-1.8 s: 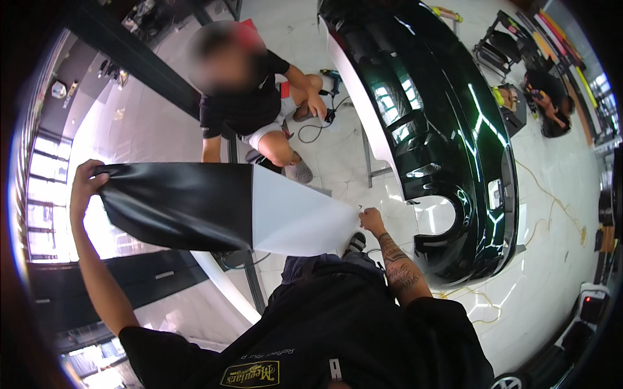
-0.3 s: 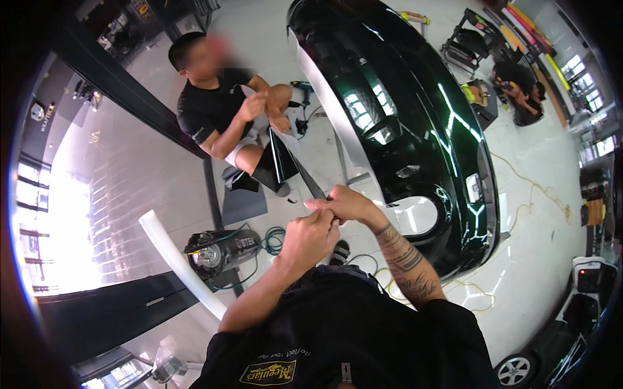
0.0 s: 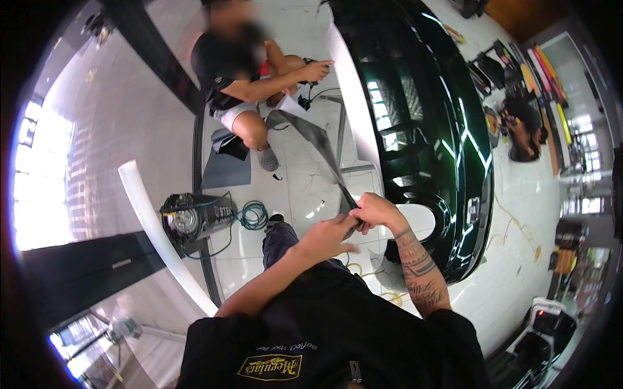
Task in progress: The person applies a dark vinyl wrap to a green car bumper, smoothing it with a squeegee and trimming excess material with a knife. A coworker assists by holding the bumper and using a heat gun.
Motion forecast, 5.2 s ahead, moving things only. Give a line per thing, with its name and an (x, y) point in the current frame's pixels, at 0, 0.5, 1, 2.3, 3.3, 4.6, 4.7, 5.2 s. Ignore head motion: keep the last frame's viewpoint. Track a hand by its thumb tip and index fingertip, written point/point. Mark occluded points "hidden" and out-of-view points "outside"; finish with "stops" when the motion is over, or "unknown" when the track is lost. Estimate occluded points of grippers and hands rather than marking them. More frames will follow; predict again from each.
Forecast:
dark glossy vinyl wrap sheet: (323, 151) (318, 134) (317, 119) (298, 119) (284, 100) (326, 124) (330, 127) (344, 144)
red squeegee with blue felt edge: hidden hidden hidden (254, 277) (350, 362) stops
left hand: (350, 241)/(342, 230) (254, 282)/(255, 282) (231, 272)/(232, 275) (212, 243)/(213, 233) (268, 158)/(271, 165) (316, 190)/(318, 202) (317, 191)/(320, 201) (330, 198)/(333, 207)
right hand: (350, 213)/(361, 223) (348, 206)/(361, 214) (326, 205)/(334, 212) (298, 205)/(304, 210) (290, 198)/(301, 210) (343, 227)/(355, 238) (346, 228)/(358, 238) (366, 236)/(374, 243)

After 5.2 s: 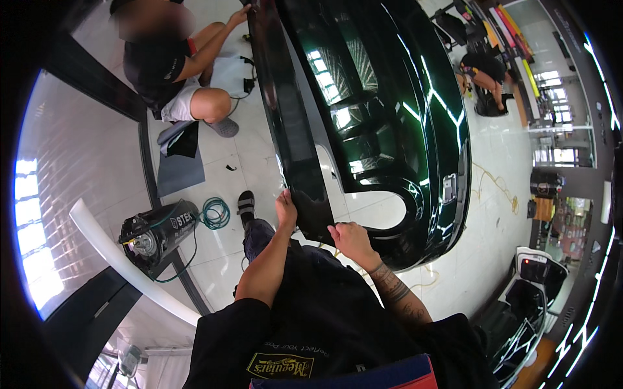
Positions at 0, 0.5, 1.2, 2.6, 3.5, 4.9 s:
dark glossy vinyl wrap sheet: (290, 126) (308, 125) (310, 115) (304, 89) (308, 111) (328, 120)
red squeegee with blue felt edge: (350, 376) (350, 376) (350, 376) (295, 92) (325, 140) (370, 148)
left hand: (285, 188)/(290, 196) (304, 185)/(308, 191) (307, 190)/(297, 178) (283, 91)/(287, 71) (315, 145)/(320, 126) (312, 165)/(322, 162)
right hand: (329, 228)/(339, 234) (348, 223)/(356, 232) (358, 219)/(363, 227) (362, 227)/(365, 238) (353, 223)/(360, 234) (350, 153)/(357, 142)

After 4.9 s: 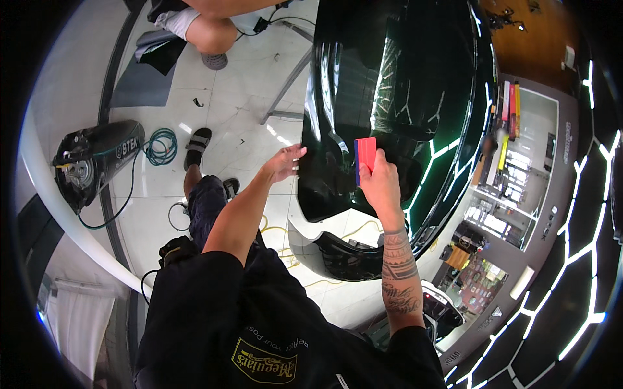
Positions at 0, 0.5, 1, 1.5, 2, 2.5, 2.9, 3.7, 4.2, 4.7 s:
dark glossy vinyl wrap sheet: (341, 112) (340, 111) (342, 97) (342, 95) (344, 85) (341, 87) (339, 91) (330, 122) (330, 117) (334, 111)
red squeegee with blue felt edge: (365, 159) (359, 140) (360, 139) (359, 136) (356, 130) (357, 130) (362, 138) (361, 129) (358, 157) (347, 191)
left hand: (302, 149)/(311, 148) (322, 147)/(325, 147) (331, 149)/(335, 147) (335, 146)/(341, 148) (333, 148)/(338, 148) (330, 145)/(336, 147) (323, 151)/(330, 156) (310, 221)/(312, 217) (321, 226)/(320, 215) (298, 220)/(299, 210)
right hand: (362, 166)/(374, 159) (358, 157)/(368, 150) (355, 152)/(363, 145) (354, 151)/(361, 142) (348, 143)/(352, 140) (352, 140)/(356, 135) (355, 152)/(361, 148) (354, 150)/(359, 144) (345, 185)/(351, 181) (341, 213)/(350, 210)

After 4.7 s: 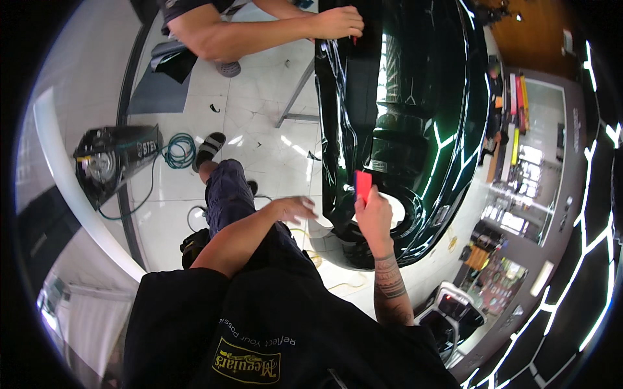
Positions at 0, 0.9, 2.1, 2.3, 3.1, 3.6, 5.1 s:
dark glossy vinyl wrap sheet: (346, 102) (335, 93) (340, 109) (341, 114) (352, 109) (349, 109) (355, 112)
red squeegee with blue felt edge: (363, 187) (386, 146) (374, 155) (367, 159) (371, 144) (367, 143) (357, 160)
left hand: (317, 211)/(317, 203) (310, 69)/(318, 72) (329, 129)/(341, 137) (332, 126)/(345, 138) (337, 125)/(354, 137) (330, 126)/(350, 137) (331, 130)/(351, 137)
right hand: (358, 198)/(366, 195) (380, 152)/(405, 147) (369, 164)/(375, 162) (364, 170)/(369, 169) (366, 156)/(375, 152) (363, 155)/(373, 150) (353, 178)/(359, 175)

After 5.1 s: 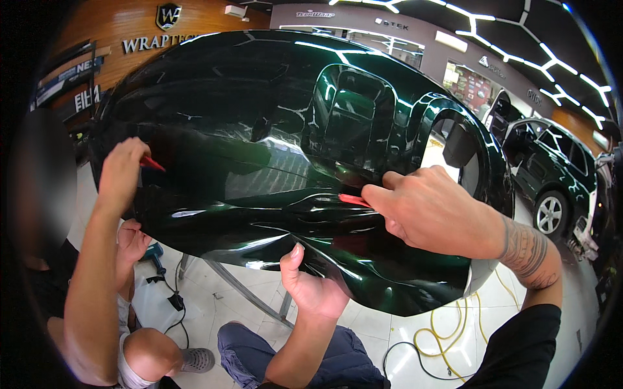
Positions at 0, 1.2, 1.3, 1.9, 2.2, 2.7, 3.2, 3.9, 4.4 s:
dark glossy vinyl wrap sheet: (277, 209) (273, 212) (274, 212) (264, 207) (252, 212) (243, 210) (259, 208) (259, 208) (260, 201)
red squeegee with blue felt edge: (358, 200) (373, 209) (378, 207) (308, 170) (276, 194) (268, 223) (255, 355) (230, 356) (230, 356)
left hand: (294, 247)/(314, 217) (299, 251)/(317, 224) (298, 251)/(315, 225) (285, 254)/(302, 229) (277, 254)/(282, 241) (281, 260)/(287, 250) (272, 370)/(241, 312) (268, 319)/(258, 290) (293, 236)/(301, 231)
right hand: (393, 214)/(387, 200) (395, 219)/(393, 205) (399, 222)/(397, 206) (327, 179)/(322, 158) (294, 187)/(285, 182) (276, 209)/(277, 206) (292, 372)/(271, 352) outside (473, 266)/(453, 238)

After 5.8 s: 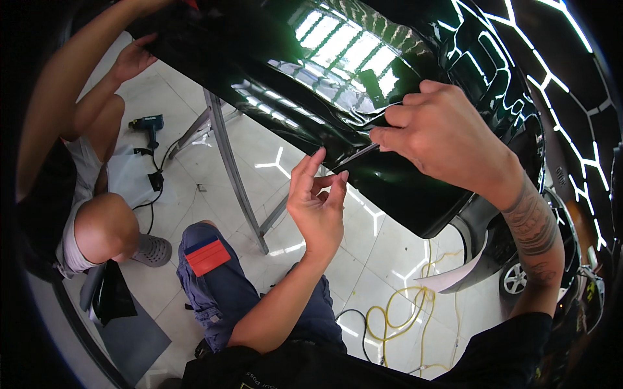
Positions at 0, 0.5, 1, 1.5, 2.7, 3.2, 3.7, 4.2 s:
slim silver utility knife: (360, 154) (347, 159) (367, 142) (399, 123) (453, 151) (462, 184) (511, 157) (498, 232)
dark vinyl offcut: hidden hidden hidden (414, 185) (409, 182) (401, 182) (393, 197) (345, 298)
left hand: (344, 176)/(325, 150) (343, 176)/(325, 149) (346, 179)/(324, 151) (351, 188)/(317, 162) (343, 193)/(314, 166) (336, 214)/(314, 184) (355, 261)/(351, 240) (339, 289)/(338, 281)
right hand: (398, 146)/(389, 137) (388, 151)/(380, 145) (398, 134)/(400, 126) (417, 119)/(427, 105) (473, 176)/(478, 164) (480, 216)/(483, 200) (537, 172)/(535, 165) (514, 251)/(518, 235)

